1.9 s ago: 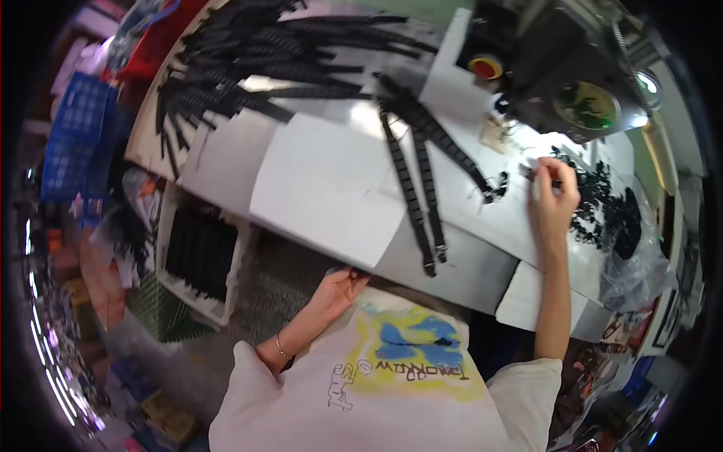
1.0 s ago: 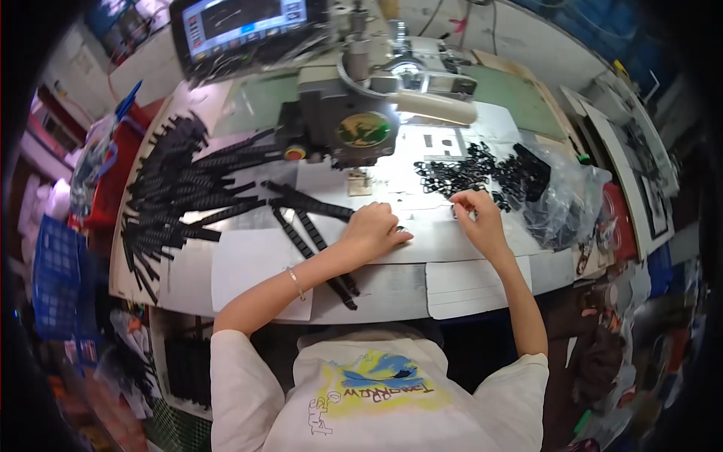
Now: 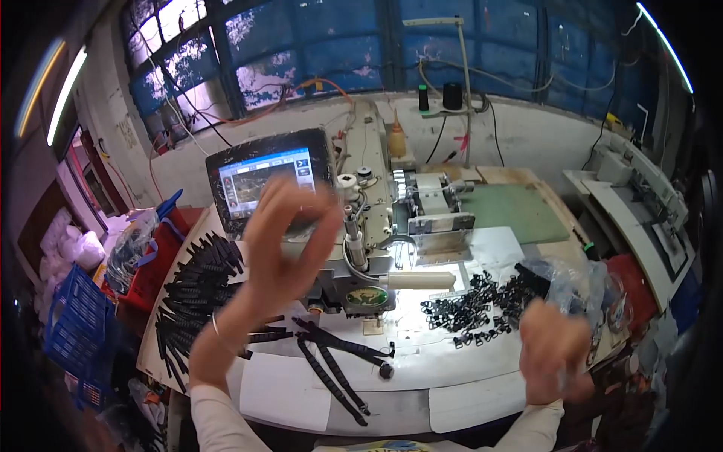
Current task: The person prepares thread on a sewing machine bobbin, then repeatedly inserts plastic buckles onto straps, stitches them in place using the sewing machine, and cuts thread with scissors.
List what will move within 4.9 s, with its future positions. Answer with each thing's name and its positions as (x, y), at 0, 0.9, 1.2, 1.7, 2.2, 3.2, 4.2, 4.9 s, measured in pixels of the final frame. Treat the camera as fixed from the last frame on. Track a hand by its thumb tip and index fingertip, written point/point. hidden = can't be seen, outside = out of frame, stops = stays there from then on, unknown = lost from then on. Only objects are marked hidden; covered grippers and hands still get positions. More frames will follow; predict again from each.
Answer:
bobbin wound with black thread: hidden hidden (378, 110) (371, 121) (370, 136) hidden (364, 165) (363, 153)
left hand: (332, 215)/(326, 210) (368, 116)/(371, 103) (382, 122)/(383, 105) (375, 131)/(370, 115) (378, 148)/(374, 133) (376, 193)/(370, 179) (360, 169)/(364, 159) (355, 157)/(361, 148)
right hand: (568, 373)/(548, 367) (599, 313)/(602, 290) (373, 169)/(372, 161) (362, 175)/(359, 169) (385, 149)/(388, 152) (380, 177)/(382, 175) (353, 179)/(360, 172) (356, 166)/(362, 159)

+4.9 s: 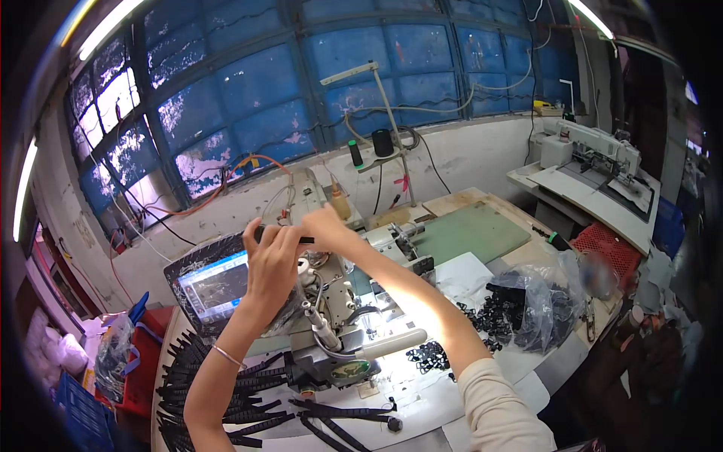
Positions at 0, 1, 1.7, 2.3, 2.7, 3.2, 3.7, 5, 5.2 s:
bobbin wound with black thread: (306, 240) (307, 242) (311, 250) (309, 239) (304, 226) (309, 230) (291, 252) (399, 441) (406, 440)
red-handled thread snips: (590, 322) (590, 322) (590, 322) (519, 308) (441, 288) (325, 253) (389, 263) (461, 382) (461, 382)
left hand: (301, 244)/(303, 235) (308, 248)/(305, 237) (304, 255)/(302, 243) (304, 246)/(304, 232) (300, 227)/(298, 220) (304, 229)/(300, 223) (282, 258)/(284, 241) outside/(381, 450) outside/(381, 451)
right hand: (305, 246)/(309, 238) (306, 247)/(303, 240) (294, 246)/(298, 239) (588, 313)/(591, 313) (556, 253)/(550, 245) (328, 251)/(349, 248) (393, 270)/(410, 275) (401, 447)/(394, 429) (400, 450)/(401, 430)

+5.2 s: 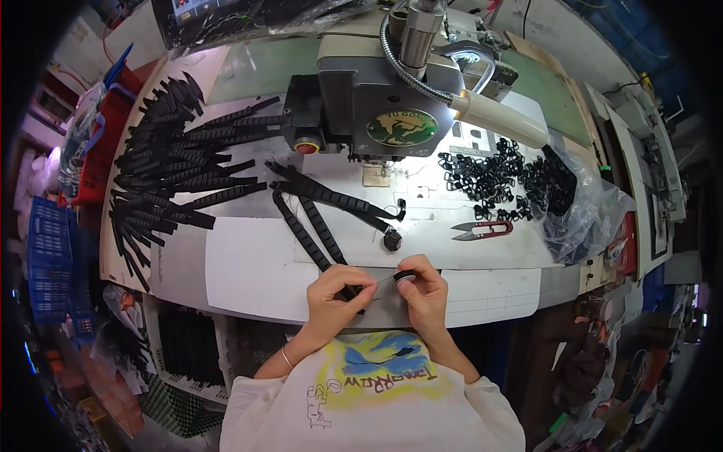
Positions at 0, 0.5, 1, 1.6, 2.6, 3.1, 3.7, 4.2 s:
metal bobbin case: (392, 241) (392, 241) (392, 241) (392, 241) (389, 261) (387, 274) (380, 281) (366, 289)
bobbin wound with black thread: (404, 276) (392, 283) (383, 281) hidden (393, 262) (391, 275) (381, 285) (365, 294)
left hand: (372, 288)/(369, 281) (371, 293)/(368, 287) (363, 287)/(359, 283) (358, 290)/(360, 287) (389, 249)/(403, 248) (393, 277)/(403, 259) (377, 289)/(385, 259) (364, 302)/(355, 276)
right hand: (392, 286)/(404, 258) (385, 294)/(395, 273) (381, 288)/(383, 272) (368, 292)/(368, 284) (433, 287)/(438, 281) (414, 296)/(415, 287) (408, 281)/(409, 275) (391, 271)/(390, 264)

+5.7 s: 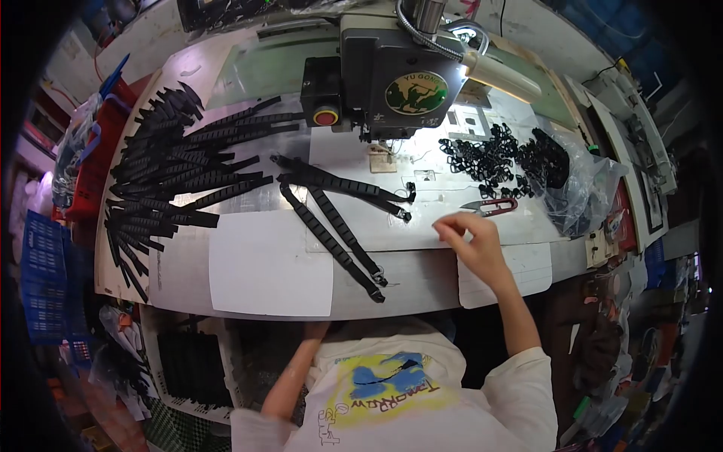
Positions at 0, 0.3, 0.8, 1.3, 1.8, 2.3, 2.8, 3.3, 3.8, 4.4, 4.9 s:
black ribbed strap with buckles: (350, 186) (350, 186) (350, 186) (350, 186) (310, 172) (379, 202) (399, 213) (426, 196) (431, 243) (428, 242) (418, 235)
left hand: (337, 311)/(328, 298) (334, 287)/(326, 276) (329, 283)/(321, 273) (330, 280)/(321, 271) (330, 273)/(321, 265) (322, 337)/(320, 323) (362, 186)/(376, 192) (427, 182)/(430, 181) (437, 186)/(439, 183) (437, 188)/(435, 183) (447, 173)/(440, 179)
right hand: (441, 228)/(440, 227) (450, 193)/(449, 191) (445, 197)/(442, 194) (383, 200)/(375, 193) (300, 171)/(300, 164) (337, 169)/(333, 174) (381, 185)/(373, 185) (437, 184)/(440, 168) (443, 169)/(440, 177) (450, 175)/(452, 168) (488, 165)/(484, 169)

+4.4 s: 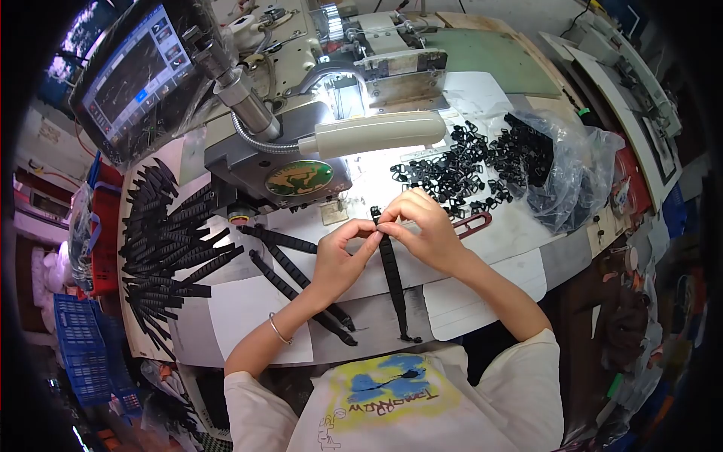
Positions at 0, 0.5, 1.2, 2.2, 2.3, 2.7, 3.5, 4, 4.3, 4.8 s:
red-handled thread snips: (470, 225) (470, 225) (409, 247) (403, 251) (403, 252) (405, 252) (442, 236) stops
black ribbed strap with buckles: (393, 280) (378, 278) (392, 286) (388, 296) (387, 297) (386, 296) (394, 296) (383, 302) (372, 301) (362, 310)
left hand: (379, 237)/(378, 230) (378, 227)/(375, 232) (365, 224)/(381, 234) (380, 247)/(378, 245) (380, 247)/(377, 246) (380, 246)/(377, 247) (386, 257)/(386, 251) (361, 272)/(361, 264) (348, 265)/(346, 258) (334, 277)/(328, 269)
right hand: (385, 226)/(387, 216) (430, 199)/(429, 202) (418, 256)/(420, 267) (406, 243)/(422, 276) (408, 240)/(421, 276) (408, 240)/(417, 275) (403, 238)/(395, 238) (373, 255)/(374, 249) (378, 215)/(386, 226) (351, 311)/(355, 281)

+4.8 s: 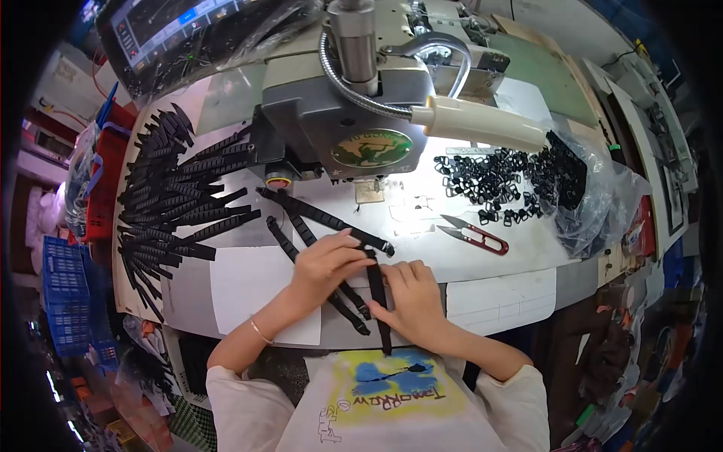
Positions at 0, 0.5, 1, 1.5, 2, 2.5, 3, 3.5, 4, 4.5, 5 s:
red-handled thread snips: (474, 235) (474, 235) (474, 235) (474, 235) (474, 235) (474, 235) (474, 235) (474, 235) (449, 251) (404, 255) (394, 247)
black ribbed strap with buckles: (378, 298) (373, 254) (393, 262) (401, 255) (378, 221) (335, 204) (329, 204) (326, 205) (319, 199) stops
left hand: (362, 261)/(359, 252) (322, 257)/(315, 228) (318, 265)/(315, 245) (325, 259)/(322, 244) (314, 206)/(317, 191) (400, 239)/(396, 231) (385, 242)/(387, 240) (383, 241)/(385, 238) (378, 236)/(376, 231) (376, 237)/(376, 238) (376, 241)/(377, 237)
right hand: (374, 300)/(384, 269) (376, 261)/(373, 249) (337, 266)/(333, 257) (351, 255)/(353, 242) (444, 245)/(443, 243) (419, 231)/(414, 228) (402, 243)/(405, 236) (427, 236)/(436, 226) (450, 248)/(444, 260) (409, 259)/(415, 275) (400, 245)/(404, 262)

